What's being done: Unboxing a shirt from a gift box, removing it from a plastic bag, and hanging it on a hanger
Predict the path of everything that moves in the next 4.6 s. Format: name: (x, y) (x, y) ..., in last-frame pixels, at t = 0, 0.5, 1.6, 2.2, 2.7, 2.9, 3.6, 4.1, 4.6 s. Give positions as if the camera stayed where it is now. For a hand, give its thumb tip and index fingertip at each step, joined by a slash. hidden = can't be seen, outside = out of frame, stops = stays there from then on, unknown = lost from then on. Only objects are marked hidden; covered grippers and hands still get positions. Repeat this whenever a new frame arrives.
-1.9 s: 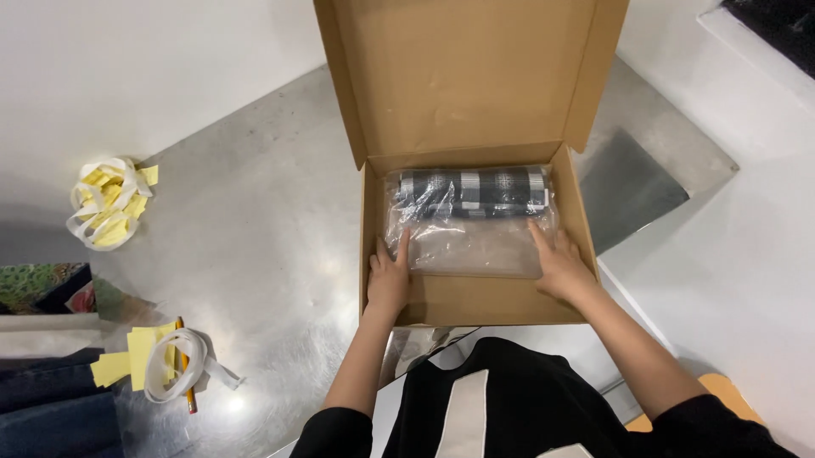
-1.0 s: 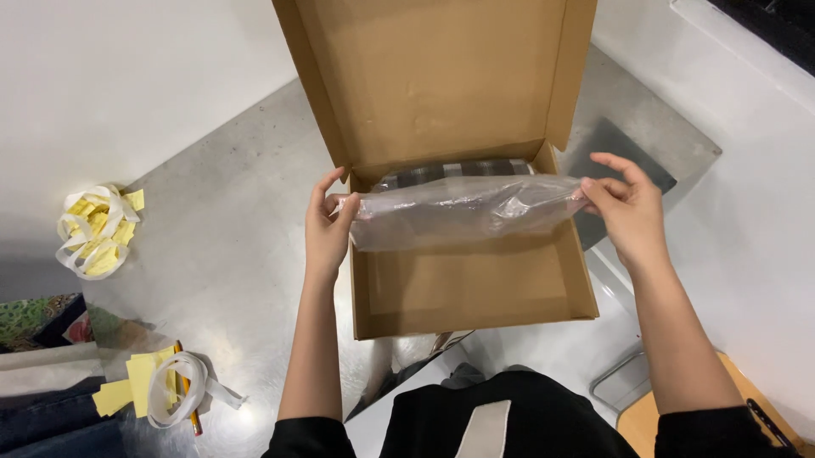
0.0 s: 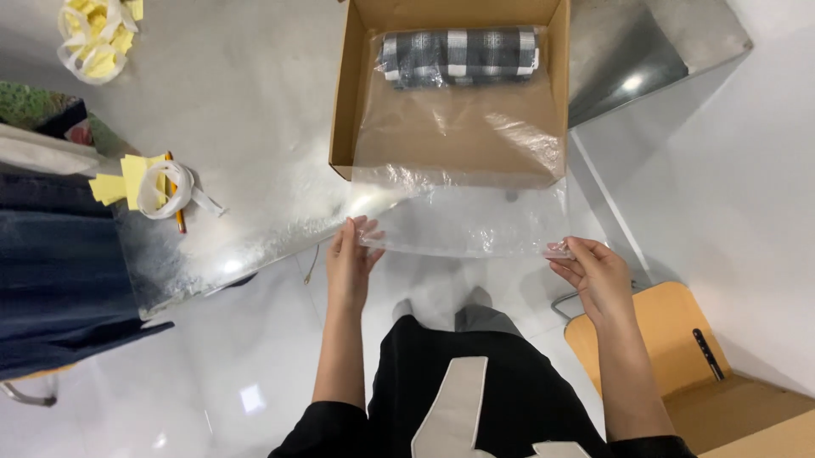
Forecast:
black and white plaid shirt: (458, 57) (458, 57) (458, 57) (458, 57) (458, 57) (458, 57) (458, 57) (458, 57) (457, 76)
clear plastic bag: (458, 146) (443, 160) (435, 164) (434, 170) (419, 175) (411, 168) (450, 156) (453, 177) (466, 157)
left hand: (349, 217)/(366, 219) (470, 297)/(461, 265) (471, 273)/(468, 251) (337, 228)/(330, 207) (328, 161)/(300, 170) (318, 114)/(301, 136) (313, 132)/(283, 151) (320, 23)/(316, 57) outside
right hand: (571, 238)/(567, 242) (514, 265)/(513, 285) (501, 275)/(497, 292) (505, 279)/(502, 294) (461, 281)/(477, 271) (409, 253)/(409, 230) (402, 126)/(424, 103) (459, 109)/(459, 57) (448, 79)/(456, 54)

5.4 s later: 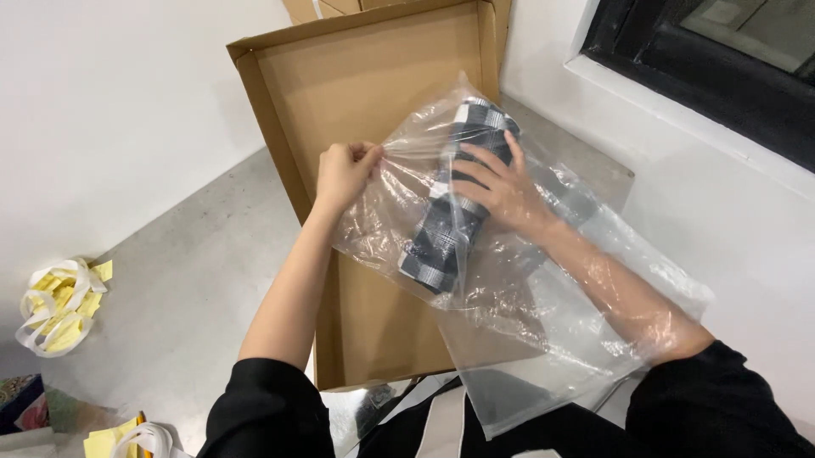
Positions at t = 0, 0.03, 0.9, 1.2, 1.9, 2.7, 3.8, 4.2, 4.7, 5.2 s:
black and white plaid shirt: (458, 195) (460, 197) (636, 236) (616, 287) outside outside outside outside outside outside
clear plastic bag: (509, 261) (509, 261) (407, 193) (402, 215) (403, 244) stops
left hand: (385, 151)/(384, 157) (380, 151)/(379, 157) (258, 167)/(261, 166) (302, 209)/(279, 178) outside outside outside outside (446, 455)/(429, 409) outside/(406, 411)
right hand: (459, 191)/(454, 185) (463, 194)/(455, 187) (639, 256)/(667, 241) (615, 290)/(636, 279) outside outside outside outside/(487, 441) outside/(462, 452) outside/(464, 440)

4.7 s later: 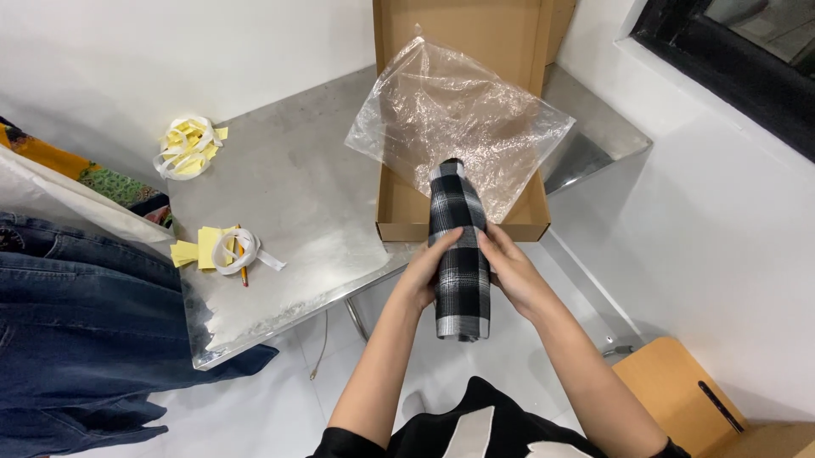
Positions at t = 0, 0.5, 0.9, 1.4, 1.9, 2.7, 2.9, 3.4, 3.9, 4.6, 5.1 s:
black and white plaid shirt: (460, 252) (468, 239) (485, 278) (579, 301) (631, 335) (557, 297) (526, 292) (360, 319) (214, 435) outside outside
left hand: (466, 226)/(453, 232) (448, 226)/(442, 213) (481, 248)/(467, 243) (593, 256)/(583, 267) (648, 299)/(643, 298) (586, 275)/(569, 277) (522, 253)/(522, 262) (376, 352)/(335, 311) (261, 451)/(209, 437) outside outside
right hand: (475, 228)/(477, 219) (480, 229)/(479, 221) (479, 244)/(480, 238) (571, 291)/(605, 268) (660, 304)/(656, 302) (596, 271)/(578, 251) (556, 269)/(546, 245) (361, 283)/(346, 292) (202, 372)/(194, 395) (125, 419)/(77, 435) outside

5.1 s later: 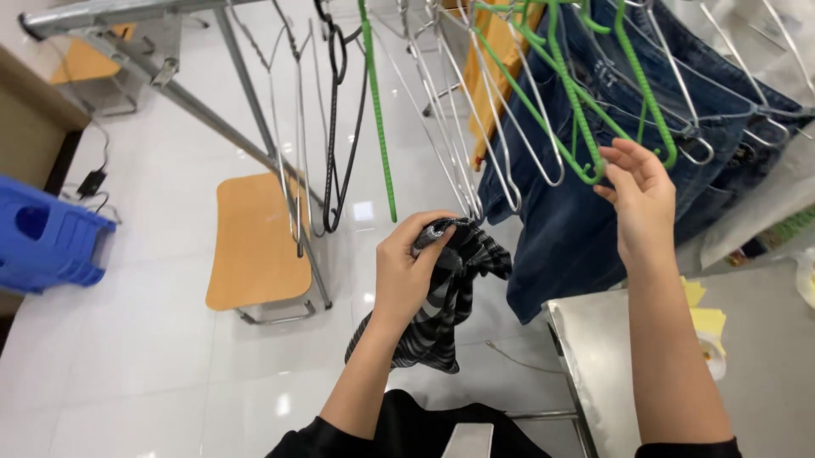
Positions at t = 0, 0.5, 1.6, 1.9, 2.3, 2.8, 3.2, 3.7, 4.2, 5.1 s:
black and white plaid shirt: (439, 293) (532, 395) outside outside outside (547, 434) outside outside outside outside
green plastic hanger: (548, 83) (566, 74) outside outside (634, 456) (667, 449) outside outside outside (554, 455)
left hand: (450, 230)/(458, 222) (462, 279)/(463, 265) outside (500, 433)/(505, 418) (510, 353)/(515, 343) (545, 338)/(547, 326) (575, 373)/(569, 371) (598, 457)/outside (540, 348)/(548, 341) (501, 331)/(514, 325)
right hand: (611, 166)/(613, 142) (569, 119)/(559, 99) outside outside (646, 441)/(636, 442) outside outside outside outside (593, 406)/(589, 382)

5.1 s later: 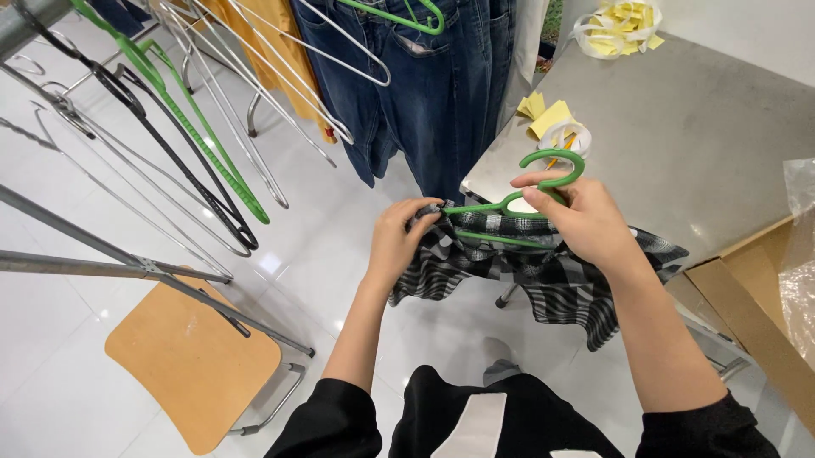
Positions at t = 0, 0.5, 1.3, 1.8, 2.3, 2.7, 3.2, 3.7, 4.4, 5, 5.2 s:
black and white plaid shirt: (522, 265) (469, 255) (405, 112) (340, 97) (478, 181) stops
clear plastic bag: (800, 261) (800, 261) (800, 261) (800, 261) (800, 261) (800, 261) outside outside outside outside outside
green plastic hanger: (516, 210) (468, 186) outside outside outside hidden hidden hidden hidden hidden hidden
left hand: (437, 212)/(442, 199) (402, 194)/(404, 193) (378, 179)/(380, 159) (362, 170)/(366, 155) (475, 254)/(485, 242) (638, 314)/(649, 308) outside outside (746, 233)/(750, 231) (717, 220)/(709, 227) (701, 211)/(691, 220)
right hand: (523, 187)/(509, 176) (565, 226)/(572, 231) (429, 32)/(428, 21) (383, 53)/(380, 44) (553, 253)/(554, 243) outside outside outside outside outside outside

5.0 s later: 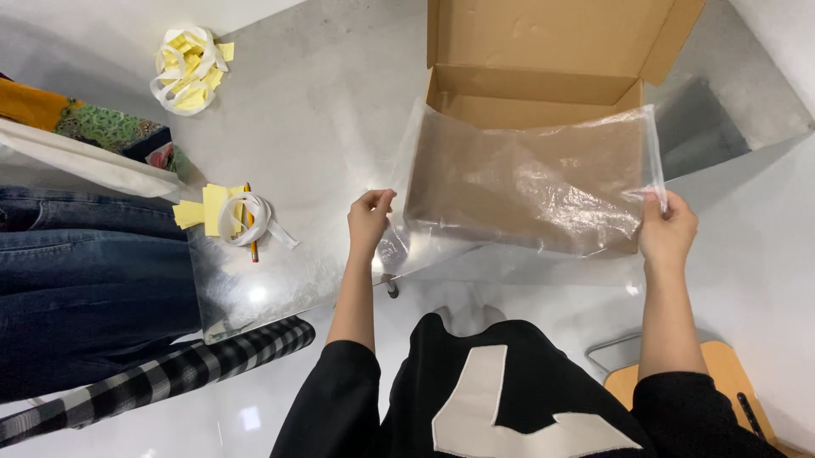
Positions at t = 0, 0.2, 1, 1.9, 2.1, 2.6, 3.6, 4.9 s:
clear plastic bag: (525, 191) (522, 196) (522, 211) (526, 186) (540, 182) (549, 179) (443, 210) (468, 224)
left hand: (391, 193)/(395, 198) (372, 206)/(375, 215) (396, 163)/(387, 158) (384, 145)/(385, 152) (402, 138)/(378, 113) (510, 139)/(502, 137) (359, 182)/(360, 186) (385, 167)/(385, 150)
right hand: (650, 196)/(643, 195) (663, 195)/(659, 201) (655, 211)/(659, 201) (687, 124)/(681, 122) (678, 103)/(676, 99) (709, 135)/(703, 132) (530, 230)/(517, 224) (577, 241)/(593, 211)

